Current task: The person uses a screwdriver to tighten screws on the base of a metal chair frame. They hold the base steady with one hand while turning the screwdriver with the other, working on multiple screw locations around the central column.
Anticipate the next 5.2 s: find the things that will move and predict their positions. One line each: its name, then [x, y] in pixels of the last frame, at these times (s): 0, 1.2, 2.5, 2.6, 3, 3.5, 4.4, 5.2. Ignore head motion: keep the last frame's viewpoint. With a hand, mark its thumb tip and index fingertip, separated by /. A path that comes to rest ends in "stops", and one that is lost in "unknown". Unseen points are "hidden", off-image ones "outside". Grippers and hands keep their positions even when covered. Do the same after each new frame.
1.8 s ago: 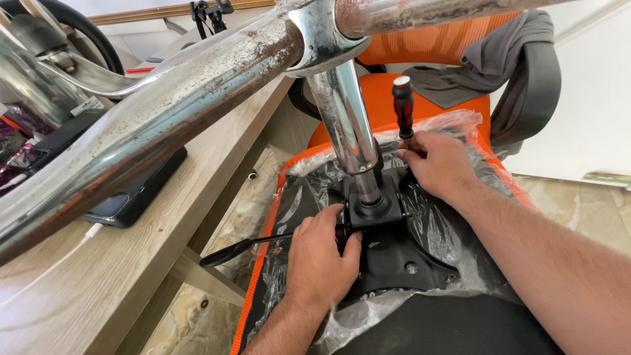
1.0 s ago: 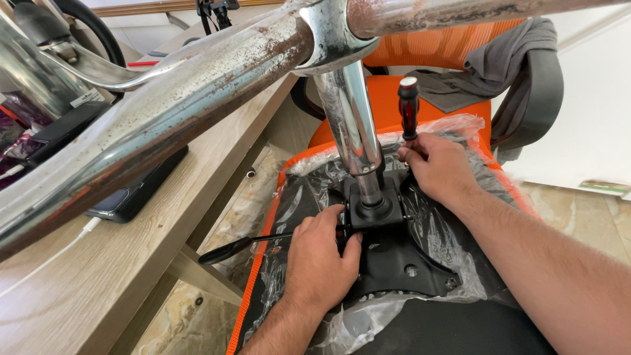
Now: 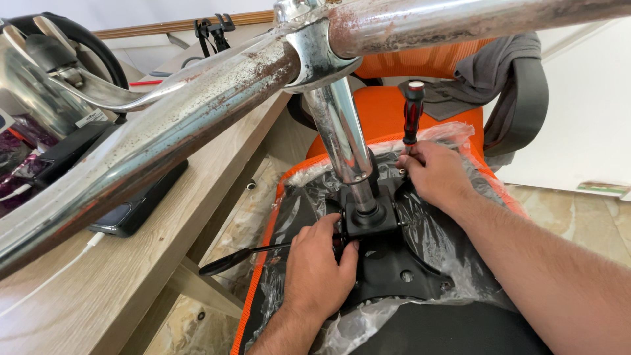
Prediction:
red and black screwdriver: [410, 134] [413, 140] [411, 142] [408, 143] [432, 128] [441, 148] [413, 145] [405, 152]
chrome chair base with column and black mounting plate: [339, 136] [342, 137] [343, 139] [345, 138] [345, 139] [345, 139] [323, 140] [314, 145]
plastic-wrapped chair seat with orange edge: [392, 268] [392, 268] [392, 268] [392, 268] [392, 268] [389, 270] [380, 259] [378, 260]
left hand: [352, 245]/[338, 217] [351, 248]/[338, 215] [352, 248]/[338, 215] [352, 245]/[338, 217] [352, 246]/[336, 215] [352, 245]/[336, 215] [344, 243]/[325, 213] [343, 249]/[323, 220]
right hand: [402, 158]/[404, 158] [400, 160]/[413, 161] [398, 159]/[403, 158] [397, 161]/[408, 157] [410, 139]/[429, 127] [451, 124]/[439, 134] [415, 129]/[450, 99] [409, 136]/[432, 115]

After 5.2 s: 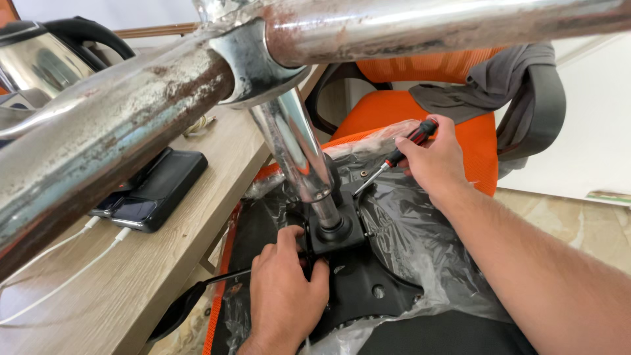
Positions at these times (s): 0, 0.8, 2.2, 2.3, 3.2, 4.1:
red and black screwdriver: [395, 158] [395, 157] [395, 151] [395, 149] [408, 148] [411, 161]
right hand: [399, 142]/[425, 119] [399, 137]/[422, 120] [399, 129]/[426, 104] [399, 127]/[426, 102] [413, 124]/[440, 100] [421, 137]/[451, 122]

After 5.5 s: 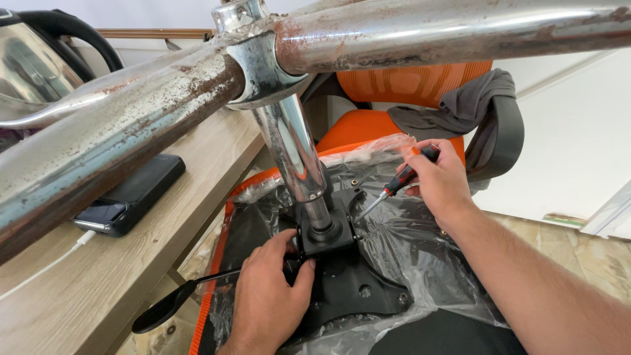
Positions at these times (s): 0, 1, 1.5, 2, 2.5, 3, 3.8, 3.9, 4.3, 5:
red and black screwdriver: [395, 184] [402, 184] [406, 186] [406, 187] [407, 189] [408, 191] [404, 179] stops
left hand: [310, 264]/[293, 228] [308, 262]/[293, 228] [293, 252]/[292, 234] [287, 252]/[292, 246] [292, 255]/[294, 246] [294, 252]/[292, 238] [315, 261]/[291, 225] stops
right hand: [408, 153]/[417, 149] [428, 149]/[428, 144] [430, 144]/[429, 146] [426, 146]/[424, 149] [432, 149]/[427, 155] [433, 152]/[428, 158] [431, 148]/[432, 156] [426, 150]/[432, 155] [417, 151]/[433, 145] [418, 150]/[434, 147]

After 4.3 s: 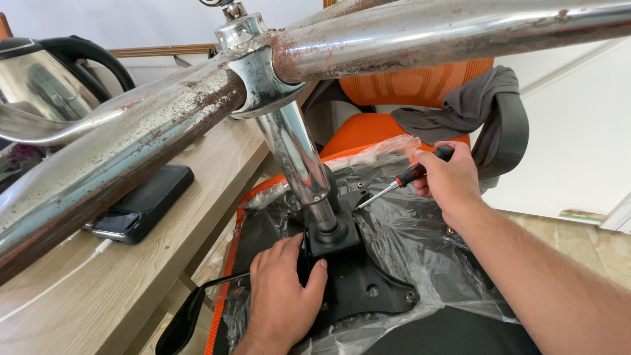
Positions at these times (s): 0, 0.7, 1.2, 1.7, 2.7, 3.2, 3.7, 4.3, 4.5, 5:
red and black screwdriver: [404, 178] [407, 180] [410, 179] [409, 179] [412, 182] [413, 184] [412, 187] [414, 190] [412, 189] [411, 184]
right hand: [419, 153]/[435, 147] [419, 153]/[435, 148] [423, 153]/[437, 147] [424, 150]/[435, 150] [443, 144]/[442, 148] [441, 151]/[437, 155] [440, 154]/[441, 158] [443, 155]/[441, 161] [441, 157]/[440, 165] [432, 152]/[437, 153]

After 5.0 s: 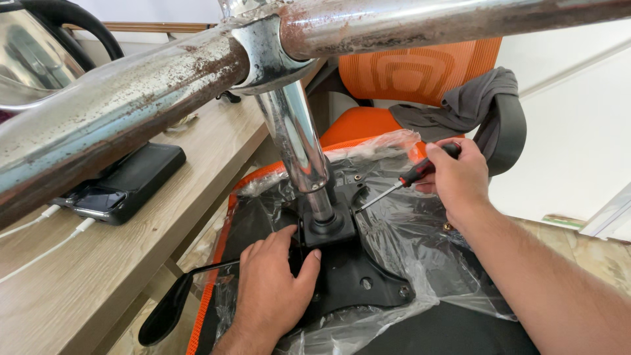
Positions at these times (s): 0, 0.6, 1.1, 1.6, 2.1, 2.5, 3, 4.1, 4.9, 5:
red and black screwdriver: [408, 177] [408, 177] [405, 173] [404, 172] [401, 170] [399, 166] [400, 166] [408, 166] stops
left hand: [315, 253]/[294, 223] [315, 256]/[293, 225] [315, 255]/[293, 226] [314, 255]/[293, 224] [316, 254]/[293, 225] [316, 253]/[294, 225] [317, 252]/[294, 223] [302, 245]/[295, 224] [329, 213]/[322, 210] [327, 218]/[318, 206]
right hand: [432, 146]/[436, 148] [430, 145]/[434, 155] [422, 141]/[417, 158] [408, 147]/[405, 163] [405, 148]/[402, 158] [394, 159]/[394, 164] [391, 161]/[386, 170] [399, 160]/[386, 175] [399, 166]/[384, 175] [396, 159]/[386, 173]

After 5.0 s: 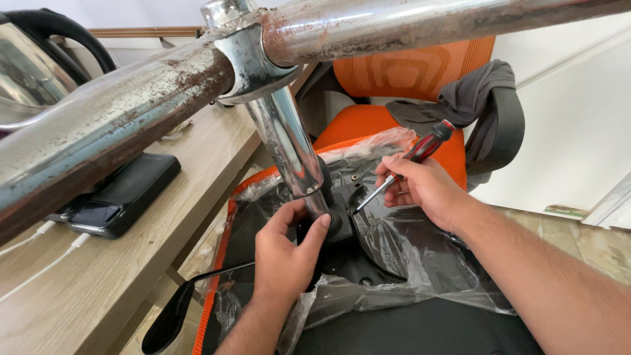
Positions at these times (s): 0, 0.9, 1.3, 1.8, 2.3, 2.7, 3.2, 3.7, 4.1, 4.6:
left hand: [324, 220]/[315, 208] [324, 227]/[307, 216] stops
right hand: [390, 157]/[382, 172] [383, 159]/[386, 164] [387, 166]/[402, 142] [399, 160]/[431, 122] [397, 160]/[431, 122] [399, 158]/[429, 122] [420, 146]/[436, 135] [419, 145]/[430, 137] [415, 151]/[431, 148] [424, 148]/[427, 144]

